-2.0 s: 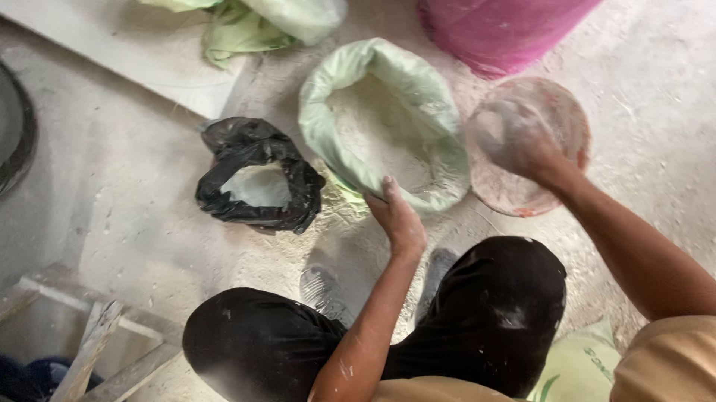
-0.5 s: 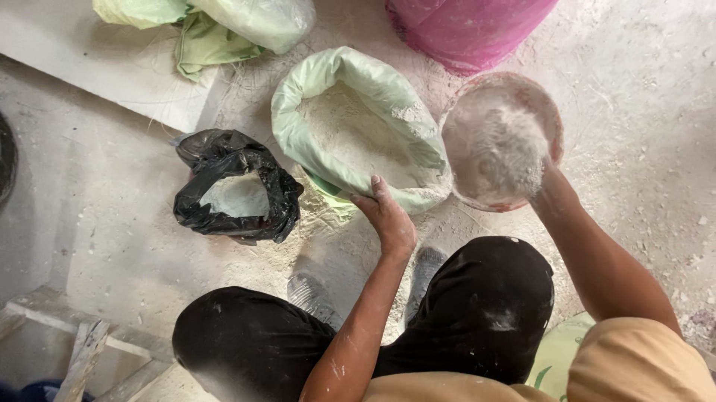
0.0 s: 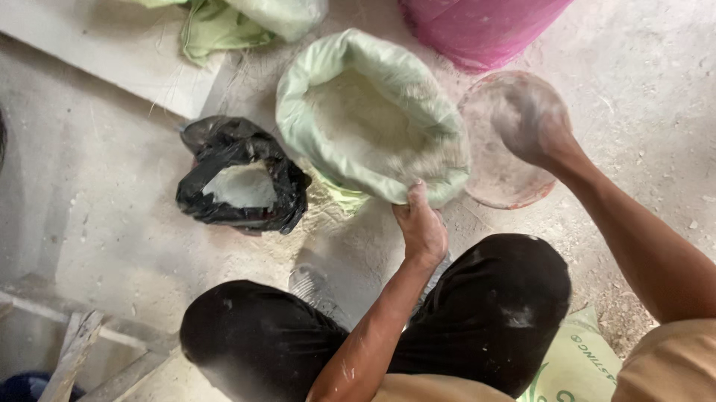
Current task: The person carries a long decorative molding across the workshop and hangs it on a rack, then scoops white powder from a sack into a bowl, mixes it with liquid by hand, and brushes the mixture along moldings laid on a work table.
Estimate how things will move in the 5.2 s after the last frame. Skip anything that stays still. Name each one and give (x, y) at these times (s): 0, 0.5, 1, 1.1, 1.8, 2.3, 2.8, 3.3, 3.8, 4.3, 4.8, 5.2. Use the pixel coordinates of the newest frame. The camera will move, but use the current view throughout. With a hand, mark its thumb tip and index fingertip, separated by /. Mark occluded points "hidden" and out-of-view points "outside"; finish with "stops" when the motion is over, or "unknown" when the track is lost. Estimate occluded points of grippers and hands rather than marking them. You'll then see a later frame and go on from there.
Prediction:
left hand: (418, 182)/(418, 181) (436, 183)/(441, 175) (436, 180)/(442, 174) (435, 179)/(442, 176) (425, 186)/(426, 176) (428, 185)/(436, 174) (440, 186)/(448, 177) (431, 180)/(431, 173) (420, 183)/(426, 177) (426, 186)/(432, 182) (433, 190)/(443, 194) (440, 183)/(450, 184)
right hand: (491, 103)/(491, 91) (354, 126)/(359, 126) (390, 141)/(389, 143) (391, 136)/(389, 137) (490, 134)/(484, 132) (387, 120)/(384, 116) (384, 148)/(381, 148) (405, 139)/(399, 136) (487, 130)/(478, 125) (494, 122)/(485, 114) (335, 128)/(337, 123) (385, 148)/(383, 152)

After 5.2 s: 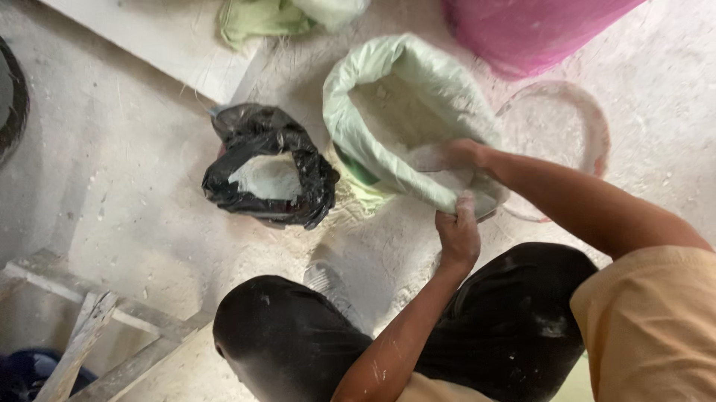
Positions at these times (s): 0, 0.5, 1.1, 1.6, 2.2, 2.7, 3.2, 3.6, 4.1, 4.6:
light green powder sack with rolled rim: (409, 125) (399, 126) (396, 128) (395, 123) (415, 123) (418, 126) (409, 127) (396, 129) (396, 127) (402, 128)
left hand: (467, 190)/(476, 192) (455, 189)/(461, 190) (443, 189)/(451, 187) (430, 189)/(429, 185) (458, 197)/(472, 202) (466, 197)/(477, 197) (460, 186)/(465, 185) (443, 188)/(452, 190) (436, 186)/(440, 184) (446, 194)/(451, 188)
right hand: (411, 150)/(408, 153) (444, 136)/(432, 144) (525, 140)/(520, 149) (534, 116)/(531, 116) (397, 110)/(393, 100) (383, 138)/(378, 135) (430, 118)/(399, 131) (512, 106)/(475, 112) (529, 124)/(517, 125) (461, 124)/(451, 109)

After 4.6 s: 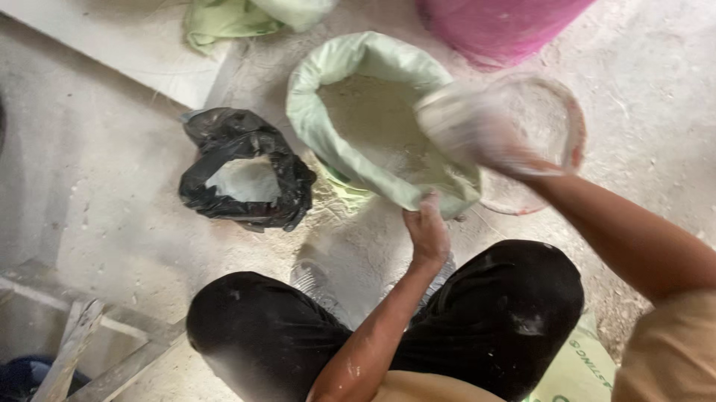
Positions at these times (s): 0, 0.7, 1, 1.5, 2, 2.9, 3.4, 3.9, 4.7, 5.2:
light green powder sack with rolled rim: (380, 125) (387, 128) (377, 131) (363, 129) (374, 125) (364, 122) (370, 128) (378, 132) (369, 133) (369, 133)
left hand: (427, 189)/(432, 183) (441, 192)/(452, 193) (425, 189)/(427, 181) (407, 183)/(406, 175) (408, 181)/(411, 176) (387, 176)/(391, 173) (394, 180)/(386, 181) (403, 194)/(391, 187) (372, 289)/(366, 285) (384, 316)/(379, 314)
right hand: (437, 119)/(427, 103) (393, 166)/(379, 153) (390, 173)/(380, 162) (422, 145)/(421, 127) (490, 141)/(497, 129) (542, 121)/(543, 115) (369, 117)/(365, 100) (360, 170)/(358, 165) (478, 130)/(472, 137) (518, 121)/(520, 111)

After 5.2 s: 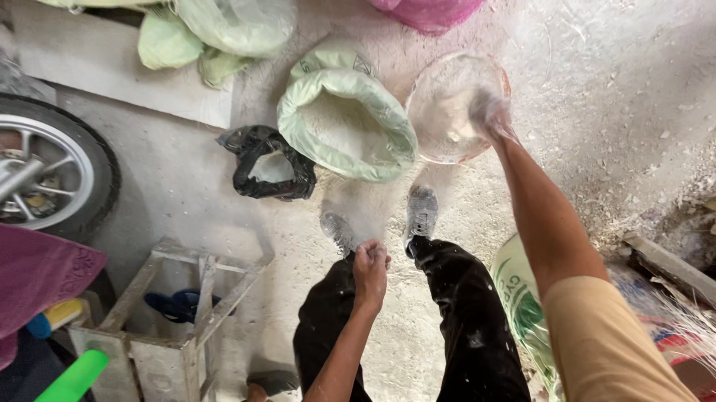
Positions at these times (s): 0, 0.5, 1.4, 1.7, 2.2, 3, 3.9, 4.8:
left hand: (382, 242)/(381, 241) (432, 159)/(424, 158) (501, 379)/(484, 365) (445, 347)/(430, 335) outside outside outside outside
right hand: (457, 86)/(463, 73) (577, 99)/(595, 68) outside outside outside outside outside outside

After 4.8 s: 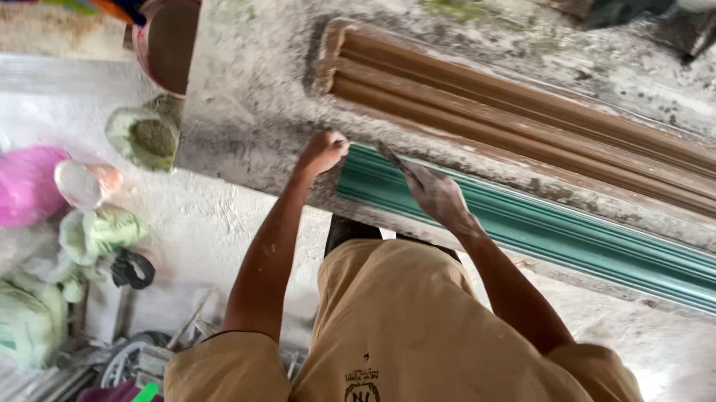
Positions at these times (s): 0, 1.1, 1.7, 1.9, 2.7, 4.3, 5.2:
small plaster-crusted putty knife: (397, 162) (339, 147) (354, 159) (349, 159) (296, 123) (357, 89) hidden
left hand: (352, 139)/(351, 144) (363, 134)/(360, 126) (364, 132)/(361, 125) (365, 133)/(358, 122) (376, 165)/(371, 132) (234, 167)/(225, 174) (391, 248)/(408, 219)
right hand: (412, 168)/(417, 150) (380, 151)/(388, 151) (393, 157)/(400, 161) (381, 154)/(385, 144) (360, 142)/(356, 127) (410, 115)/(419, 113) unknown

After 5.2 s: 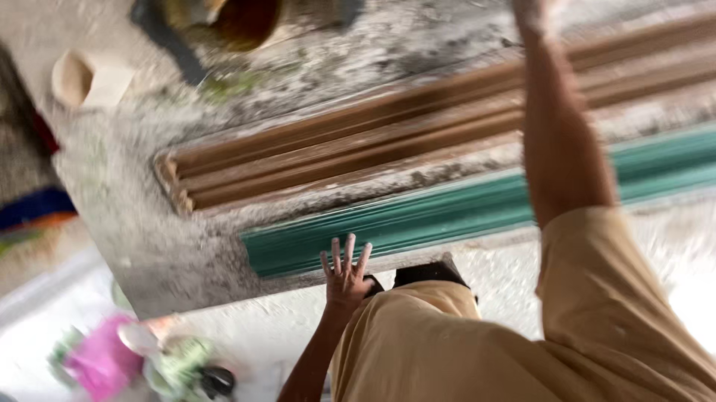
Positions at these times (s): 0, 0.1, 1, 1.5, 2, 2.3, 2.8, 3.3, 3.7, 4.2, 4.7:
long green molding mold: (481, 207) (481, 207) (521, 187) (511, 195) (507, 201) (496, 210) (485, 211) (476, 216) stops
left hand: (372, 277)/(368, 244) (363, 267)/(363, 241) (309, 242)/(271, 204) (261, 219)/(246, 229) (253, 222)/(238, 231) (255, 223)/(246, 222) (250, 217)/(252, 225) (197, 253)/(210, 254) (192, 234)/(167, 259) (201, 210)/(195, 228) (215, 224)/(236, 234)

